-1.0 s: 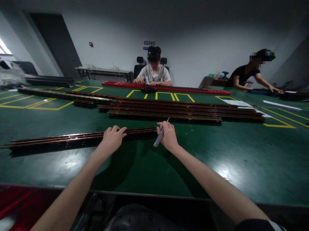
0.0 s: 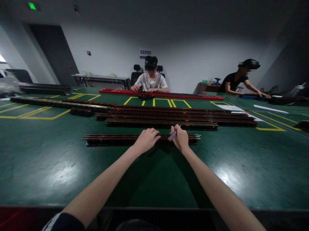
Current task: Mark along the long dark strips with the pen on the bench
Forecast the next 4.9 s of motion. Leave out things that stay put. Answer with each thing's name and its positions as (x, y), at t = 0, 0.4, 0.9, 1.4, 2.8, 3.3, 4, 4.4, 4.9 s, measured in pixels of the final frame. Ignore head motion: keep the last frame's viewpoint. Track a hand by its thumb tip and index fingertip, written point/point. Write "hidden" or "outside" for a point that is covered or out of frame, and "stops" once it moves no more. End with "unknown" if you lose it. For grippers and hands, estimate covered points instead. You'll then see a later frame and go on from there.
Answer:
long dark copper-edged strip: (141, 140) (161, 140) (171, 140) (188, 143) (184, 139) stops
grey pen: (173, 135) (190, 131) (176, 134) (165, 139) (169, 137) stops
left hand: (159, 136)/(159, 134) (133, 128)/(132, 134) (143, 131)/(142, 137) (150, 132)/(149, 137) (141, 129)/(144, 131) (141, 130)/(144, 131) (140, 129)/(144, 130) stops
right hand: (172, 127)/(172, 132) (191, 125)/(189, 131) (174, 127)/(175, 131) (165, 133)/(165, 135) (167, 131)/(168, 133) stops

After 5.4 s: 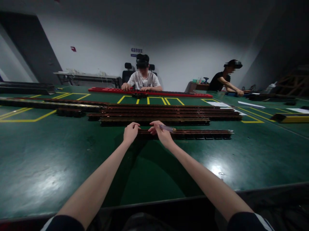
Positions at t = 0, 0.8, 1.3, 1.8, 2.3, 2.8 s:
grey pen: (165, 128) (156, 128) (158, 127) (158, 127) (158, 128) (160, 129)
right hand: (154, 122)/(150, 125) (143, 128)/(146, 132) (146, 126)/(147, 132) (145, 127)/(147, 131) (145, 128)/(147, 132) (148, 129)/(149, 132)

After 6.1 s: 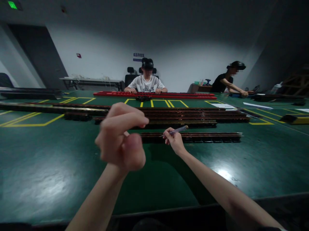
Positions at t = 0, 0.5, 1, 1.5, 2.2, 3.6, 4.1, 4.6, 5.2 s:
grey pen: (176, 131) (178, 132) (178, 132) (179, 132) (181, 131) stops
left hand: (130, 135)/(144, 131) (153, 136)/(155, 132) (151, 136)/(155, 133) (147, 137)/(153, 132) (156, 137)/(154, 133) (155, 137)/(154, 133) (156, 137)/(153, 133) (155, 136)/(154, 133) (151, 136)/(156, 131)
right hand: (164, 131)/(165, 135) (166, 132)/(165, 136) (166, 132)/(166, 136) (166, 132)/(166, 136) (168, 131)/(169, 136) (170, 129)/(171, 134) stops

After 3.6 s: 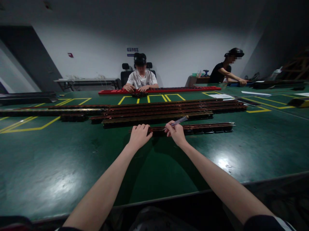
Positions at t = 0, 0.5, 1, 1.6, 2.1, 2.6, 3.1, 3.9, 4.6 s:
long dark copper-edged strip: (183, 130) (183, 130) (183, 129) (178, 131) (176, 131) stops
left hand: (152, 132)/(150, 128) (152, 132)/(149, 128) (151, 131)/(150, 128) (147, 131)/(152, 126) (145, 132)/(151, 126) (145, 131)/(151, 126) (150, 131)/(151, 126) (154, 132)/(149, 127) (154, 131)/(150, 128)

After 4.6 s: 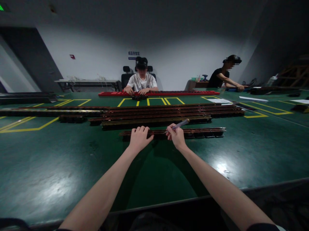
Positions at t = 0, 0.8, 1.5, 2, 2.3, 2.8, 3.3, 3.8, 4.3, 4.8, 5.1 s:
long dark copper-edged strip: (173, 134) (173, 134) (174, 134) (174, 134) (174, 134) (174, 134) (173, 134) (170, 134) (166, 134) stops
left hand: (153, 134)/(149, 130) (153, 134)/(149, 131) (153, 135)/(150, 131) (153, 134)/(150, 131) (153, 134)/(150, 131) (153, 134)/(150, 131) (153, 134)/(149, 131) (150, 134)/(150, 130) (145, 134)/(150, 129) (145, 134)/(151, 129) (148, 133)/(151, 129)

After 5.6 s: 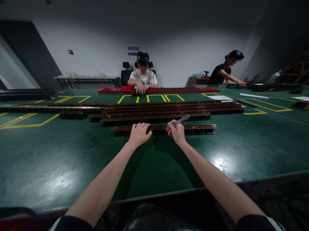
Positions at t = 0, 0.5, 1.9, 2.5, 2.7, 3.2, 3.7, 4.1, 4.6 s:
long dark copper-edged strip: (163, 130) (161, 131) (154, 130) stops
left hand: (151, 130)/(150, 126) (152, 130)/(148, 127) (144, 129)/(150, 125) (144, 129)/(150, 125) (144, 129)/(150, 125) (144, 129)/(150, 125) stops

